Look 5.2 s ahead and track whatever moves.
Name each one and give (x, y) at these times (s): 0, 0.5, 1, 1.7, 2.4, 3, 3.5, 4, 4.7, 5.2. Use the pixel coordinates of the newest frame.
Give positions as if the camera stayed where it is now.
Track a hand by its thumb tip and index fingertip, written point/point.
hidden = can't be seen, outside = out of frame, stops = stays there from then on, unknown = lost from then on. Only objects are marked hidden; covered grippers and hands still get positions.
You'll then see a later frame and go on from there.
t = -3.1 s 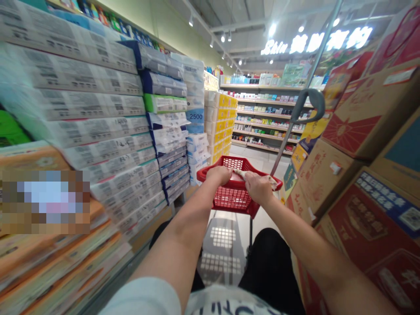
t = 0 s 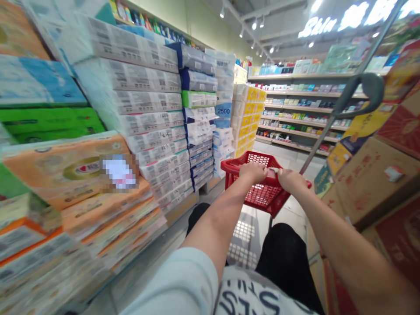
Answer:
small whitish cloth: (278, 171) (277, 170) (272, 167) (269, 167) (271, 168) (276, 167) (279, 172) stops
right hand: (279, 170)/(281, 177) (278, 175)/(278, 177) (271, 173)/(266, 167) (270, 173)/(266, 167) (270, 170)/(269, 168) (273, 174)/(273, 173) (279, 173)/(280, 175) (279, 172)/(280, 175) (278, 185)/(276, 177) (278, 179)/(277, 176)

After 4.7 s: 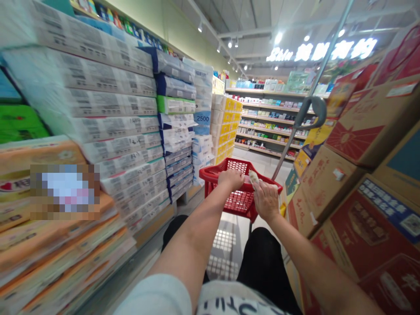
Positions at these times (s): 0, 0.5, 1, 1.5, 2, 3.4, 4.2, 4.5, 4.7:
red shopping cart: (238, 190) (237, 189) (238, 190) (237, 190) (235, 190) (237, 189) (232, 187) (230, 187) (229, 187)
small whitish cloth: (254, 178) (255, 177) (259, 180) (258, 180) (251, 179) (258, 180) (242, 179) (237, 175) (235, 171)
left hand: (243, 174)/(240, 176) (242, 174)/(240, 177) (243, 174)/(241, 177) (242, 175)/(240, 177) (238, 174)/(237, 176) (251, 179)/(249, 176) (237, 172)/(235, 172) (232, 174)/(233, 167) (231, 173)/(232, 166)
right hand: (255, 190)/(254, 183) (255, 185)/(255, 182) (259, 177)/(259, 184) (260, 182)/(259, 184) (252, 188)/(250, 181) (260, 185)/(261, 185) (242, 179)/(243, 181) (240, 183)/(237, 175) (236, 187)/(232, 176)

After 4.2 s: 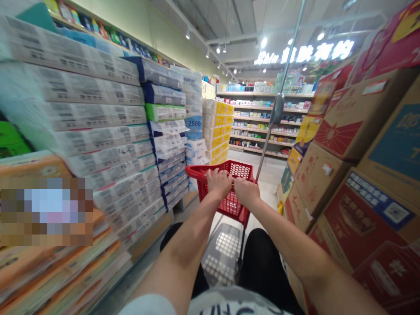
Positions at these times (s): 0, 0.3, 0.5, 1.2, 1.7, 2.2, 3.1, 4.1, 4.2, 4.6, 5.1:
small whitish cloth: (236, 182) (231, 179) (228, 174) (235, 180) (243, 202) (230, 178) (233, 180) stops
right hand: (235, 182)/(237, 184) (234, 187)/(230, 179) (230, 191)/(225, 180) (235, 186)/(232, 178) (230, 182)/(233, 184) (230, 188)/(227, 180) (232, 195)/(227, 183) (234, 192)/(231, 183) stops

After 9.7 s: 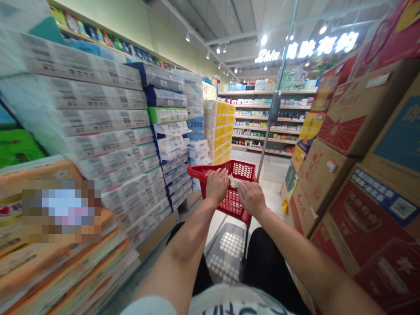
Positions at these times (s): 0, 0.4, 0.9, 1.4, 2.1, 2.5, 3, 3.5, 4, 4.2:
small whitish cloth: (235, 183) (235, 183) (236, 183) (235, 182) (237, 182) (236, 182) (235, 182) (242, 183) (240, 184) (245, 183)
right hand: (239, 189)/(238, 183) (239, 190)/(237, 183) (239, 188)/(239, 184) (239, 190)/(238, 184) (240, 186)/(240, 186) (239, 184)/(241, 187) (240, 188)/(239, 184) (242, 181)/(244, 186) (246, 187)/(242, 184) (248, 182)/(245, 186)

